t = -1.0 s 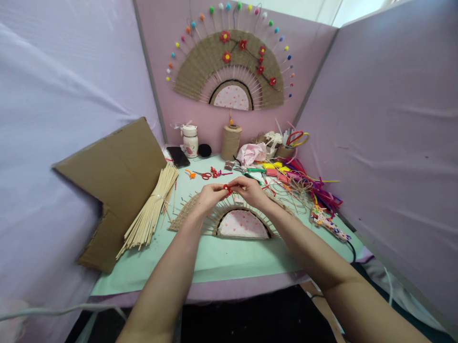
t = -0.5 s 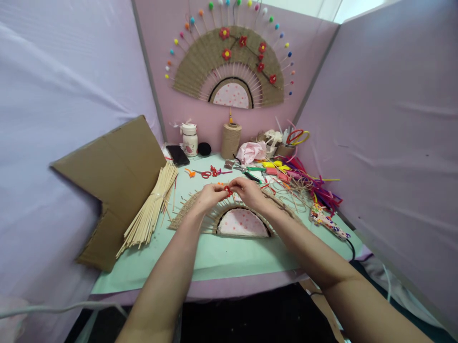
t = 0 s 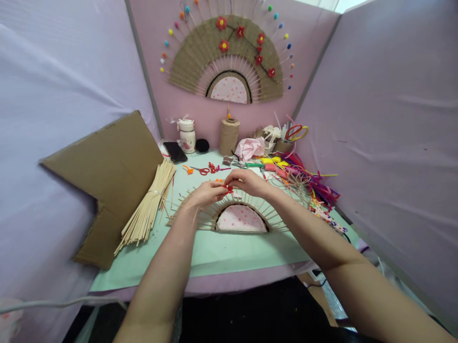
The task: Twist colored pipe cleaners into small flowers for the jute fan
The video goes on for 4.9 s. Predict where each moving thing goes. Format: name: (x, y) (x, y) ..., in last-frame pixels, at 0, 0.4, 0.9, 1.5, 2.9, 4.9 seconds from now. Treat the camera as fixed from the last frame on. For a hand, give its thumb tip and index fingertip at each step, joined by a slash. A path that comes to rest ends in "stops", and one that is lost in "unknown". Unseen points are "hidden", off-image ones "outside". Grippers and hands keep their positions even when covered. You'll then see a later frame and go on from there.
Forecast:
red pipe cleaner flower: (228, 189) (227, 186) (228, 188) (226, 184) (226, 179) (205, 174)
left hand: (230, 191)/(230, 191) (230, 186)/(227, 184) (233, 187)/(229, 187) (228, 181)/(224, 177) (228, 179)/(222, 178) (211, 170)/(205, 171)

